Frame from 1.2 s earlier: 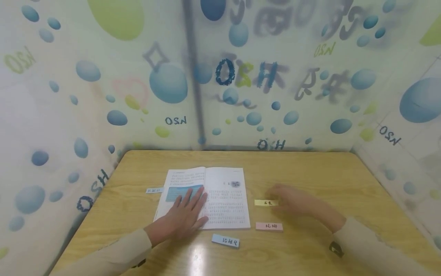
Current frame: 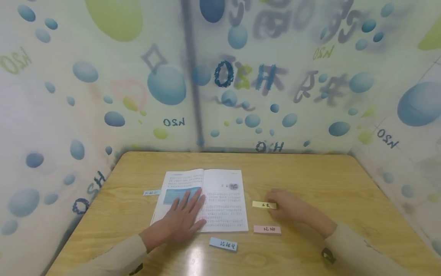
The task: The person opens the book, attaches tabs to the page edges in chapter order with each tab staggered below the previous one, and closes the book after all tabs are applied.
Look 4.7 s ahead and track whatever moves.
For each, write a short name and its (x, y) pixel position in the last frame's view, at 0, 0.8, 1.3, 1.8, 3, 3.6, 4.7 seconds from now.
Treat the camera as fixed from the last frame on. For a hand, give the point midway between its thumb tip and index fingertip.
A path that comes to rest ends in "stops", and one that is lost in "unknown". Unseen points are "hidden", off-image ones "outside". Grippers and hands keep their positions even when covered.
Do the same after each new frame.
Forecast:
yellow sticky tab pad: (264, 205) (258, 190) (242, 195) (239, 198) stops
left hand: (202, 208) (223, 189) (233, 196) (232, 200) (230, 200) stops
right hand: (264, 209) (255, 195) (239, 198) (235, 203) stops

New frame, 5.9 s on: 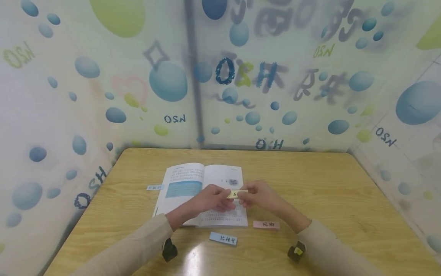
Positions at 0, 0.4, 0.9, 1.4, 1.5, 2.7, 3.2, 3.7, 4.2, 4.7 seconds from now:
yellow sticky tab pad: (237, 195) (234, 195) (232, 195) (230, 195) (230, 195) (217, 205) (203, 222) (194, 229) (194, 233) (193, 233)
single yellow sticky tab: hidden hidden hidden (237, 191) (237, 191) (255, 184) (261, 183) (266, 183) stops
left hand: (229, 196) (229, 202) (229, 204) (229, 203) (229, 202) (211, 212) (197, 226) (187, 235) (179, 235) (168, 229)
right hand: (234, 196) (233, 196) (231, 196) (229, 196) (228, 195) (254, 187) (260, 186) (265, 186) stops

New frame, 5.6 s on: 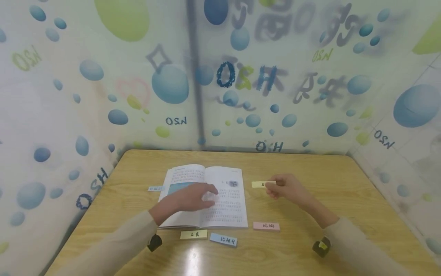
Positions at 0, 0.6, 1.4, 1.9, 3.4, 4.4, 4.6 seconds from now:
single yellow sticky tab: (263, 184) (258, 182) (252, 187) (251, 192) stops
left hand: (211, 200) (214, 214) (214, 215) (216, 213) (236, 183) (233, 190) (230, 196)
right hand: (263, 188) (257, 186) (251, 190) (250, 194) (250, 195) (253, 194) (258, 192)

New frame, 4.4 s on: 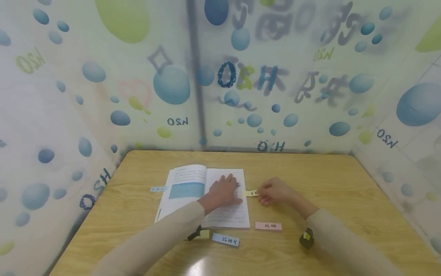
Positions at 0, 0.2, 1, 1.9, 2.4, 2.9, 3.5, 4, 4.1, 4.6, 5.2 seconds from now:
single yellow sticky tab: (253, 193) (253, 193) (253, 193) (253, 193) (253, 193) (253, 193) (254, 193) (254, 192) (255, 192) (219, 158) (169, 175)
left hand: (235, 190) (231, 196) (213, 210) (211, 215) (213, 215) (218, 215) (218, 214) (216, 209) (215, 208) (205, 191) (170, 190)
right hand: (254, 194) (260, 192) (251, 200) (235, 222) (234, 221) (235, 218) (236, 208) (254, 209) (253, 212) (241, 215) (237, 214)

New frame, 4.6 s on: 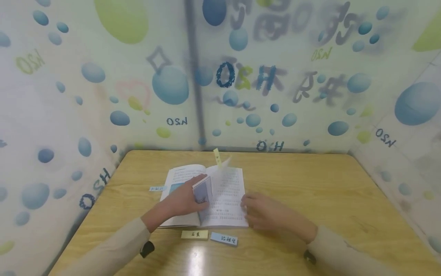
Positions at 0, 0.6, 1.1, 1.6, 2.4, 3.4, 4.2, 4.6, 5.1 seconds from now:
open paperback book: (205, 196) (204, 196) (204, 196) (204, 196) (204, 197) (215, 192) stops
single yellow sticky tab: (218, 157) (168, 174) (163, 187) (165, 187) stops
left hand: (204, 190) (169, 189) (161, 200) (214, 194) unknown
right hand: (239, 214) (236, 213) (235, 214) (224, 219) (227, 218) (238, 214) (239, 213) (244, 209) (246, 195)

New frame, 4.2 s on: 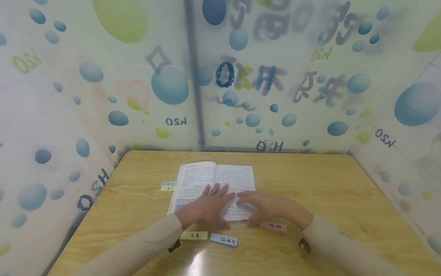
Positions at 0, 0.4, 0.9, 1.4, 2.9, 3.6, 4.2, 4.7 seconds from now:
right hand: (239, 214) (244, 209) (246, 195) (259, 203) (239, 211) (240, 212) (239, 213) (239, 215)

